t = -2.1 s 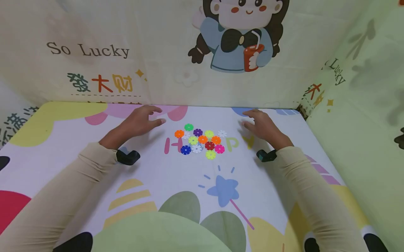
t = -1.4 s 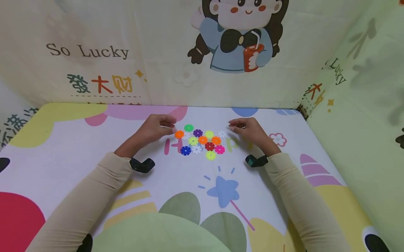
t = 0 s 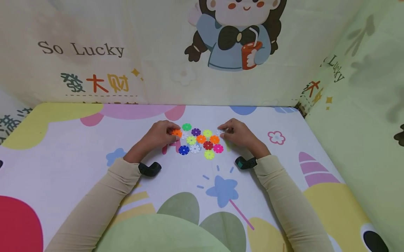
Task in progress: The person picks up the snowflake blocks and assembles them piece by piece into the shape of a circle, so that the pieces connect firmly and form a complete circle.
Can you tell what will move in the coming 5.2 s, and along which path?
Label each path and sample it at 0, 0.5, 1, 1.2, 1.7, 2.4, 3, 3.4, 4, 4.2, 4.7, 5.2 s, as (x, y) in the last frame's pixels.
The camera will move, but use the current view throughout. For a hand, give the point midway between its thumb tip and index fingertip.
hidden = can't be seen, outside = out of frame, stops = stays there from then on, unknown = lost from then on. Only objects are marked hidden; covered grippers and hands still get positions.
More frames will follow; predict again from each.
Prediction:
orange snowflake block: (177, 133) (179, 134) (187, 136) (191, 138) (194, 138) (195, 140) (195, 140) (194, 141) (195, 142) (191, 141) (191, 143) (192, 147)
white snowflake block: (220, 132) (222, 132) (223, 130) (219, 129) (211, 133) (205, 138) (201, 140) (200, 140) (201, 137) (196, 135) (194, 137) (195, 139)
left hand: (178, 134) (178, 132) (186, 135) (188, 136) (193, 136) (194, 138) (193, 138) (193, 138) (193, 141) (191, 138) (193, 142) (194, 142)
right hand: (220, 133) (221, 133) (223, 132) (220, 130) (212, 134) (206, 139) (203, 141) (201, 142) (204, 137) (208, 137) (213, 138) (213, 139)

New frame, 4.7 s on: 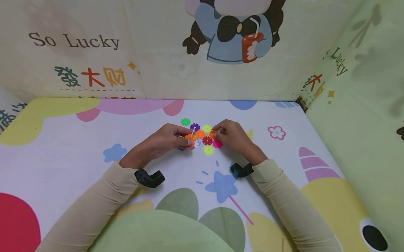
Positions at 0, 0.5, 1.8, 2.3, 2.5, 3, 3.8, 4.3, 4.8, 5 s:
orange snowflake block: (190, 139) (191, 143) (191, 150) (191, 151) (192, 151) (193, 154) (193, 150) (192, 152) (190, 147) (186, 145)
white snowflake block: (193, 132) (194, 135) (196, 140) (196, 139) (196, 140) (198, 143) (197, 140) (197, 142) (195, 139) (192, 139)
orange snowflake block: (213, 134) (214, 133) (210, 131) (206, 131) (204, 132) (202, 133) (201, 133) stops
left hand: (192, 137) (193, 138) (197, 142) (198, 143) (199, 143) (200, 145) (200, 143) (199, 145) (198, 137) (195, 136)
right hand: (212, 134) (212, 135) (211, 129) (207, 129) (206, 129) (203, 130) (202, 130) (201, 132) (203, 128) (205, 127)

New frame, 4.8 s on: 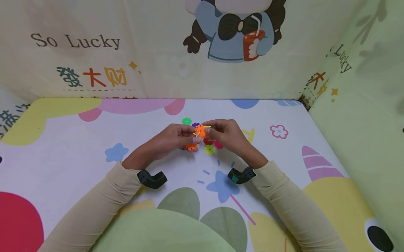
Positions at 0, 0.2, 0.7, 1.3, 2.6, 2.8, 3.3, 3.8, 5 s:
orange snowflake block: (191, 147) (187, 145) (180, 144) (179, 143) (185, 149) (185, 149) (186, 151) (185, 150) (190, 158)
white snowflake block: (196, 139) (193, 139) (186, 138) (183, 137) (188, 140) (189, 140) (190, 143) (190, 142) (193, 148)
orange snowflake block: (201, 131) (199, 131) (195, 132) (192, 130) (194, 133) (195, 134) (197, 136) (196, 137) (197, 140)
red snowflake block: (208, 141) (208, 141) (208, 141) (207, 140) (210, 135) (208, 135) (205, 133) (203, 134) (201, 133)
left hand: (199, 136) (196, 136) (195, 132) (192, 129) (191, 133) (192, 133) (193, 136) (194, 137) (197, 141)
right hand: (204, 128) (206, 127) (209, 134) (207, 141) (208, 134) (207, 134) (207, 133) (206, 135) (204, 136)

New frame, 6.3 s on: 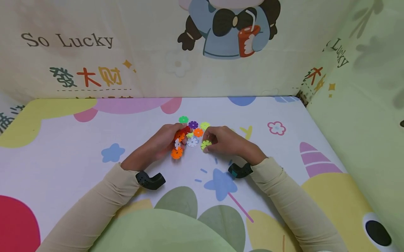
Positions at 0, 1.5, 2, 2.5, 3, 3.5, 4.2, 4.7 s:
orange snowflake block: (177, 153) (175, 156) (175, 157) (175, 156) (174, 158) (173, 158) (177, 162) (170, 163)
white snowflake block: (177, 144) (178, 148) (179, 149) (178, 149) hidden hidden (180, 153) (173, 154)
orange snowflake block: (181, 137) (184, 142) (186, 142) (185, 142) (185, 144) (185, 145) (185, 146) (180, 147)
red snowflake block: (184, 131) (190, 137) (190, 138) (190, 138) (188, 140) hidden hidden (185, 143)
yellow snowflake block: (206, 145) (200, 134) (199, 135) (198, 133) (197, 135) (196, 134) (196, 136) (192, 138)
left hand: (187, 129) (193, 136) (192, 137) stops
right hand: (204, 147) (201, 131) (200, 132) (200, 131) (198, 133) (197, 132) (199, 133) (207, 136)

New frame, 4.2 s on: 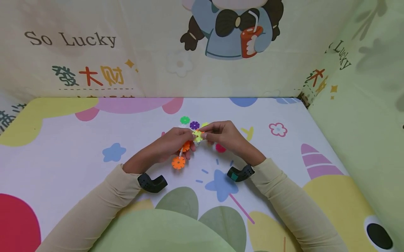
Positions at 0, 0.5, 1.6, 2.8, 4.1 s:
orange snowflake block: (179, 162) (171, 163) (191, 175) (187, 184) (187, 187)
white snowflake block: (181, 153) (175, 154) (187, 167) (185, 174) (186, 176)
orange snowflake block: (186, 146) (181, 147) (182, 159) (184, 166) (185, 168)
red snowflake block: hidden (187, 143) (183, 151) (187, 159) (189, 160)
yellow snowflake block: (198, 137) (194, 138) (187, 142) (193, 150) (196, 153)
pink snowflake block: (220, 148) (220, 148) (221, 147) (215, 142) (204, 149)
left hand: (195, 140) (192, 139) (187, 143) (193, 151) (197, 154)
right hand: (201, 133) (208, 137) (220, 145) (218, 141) (209, 149)

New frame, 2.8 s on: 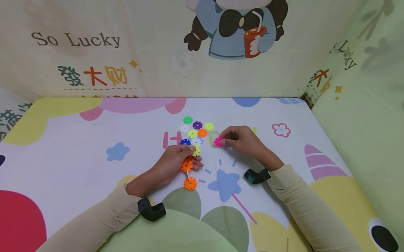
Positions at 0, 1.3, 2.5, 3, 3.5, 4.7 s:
orange snowflake block: (190, 183) (190, 186) (188, 186) (187, 187) (201, 187) (195, 185)
white snowflake block: (187, 174) (189, 176) (187, 175) (186, 176) (196, 178) (189, 178)
pink snowflake block: (218, 142) (207, 149) (205, 151) (205, 152) (205, 150) (196, 146)
right hand: (221, 141) (212, 149) (208, 152) (207, 153) (207, 151) (208, 148)

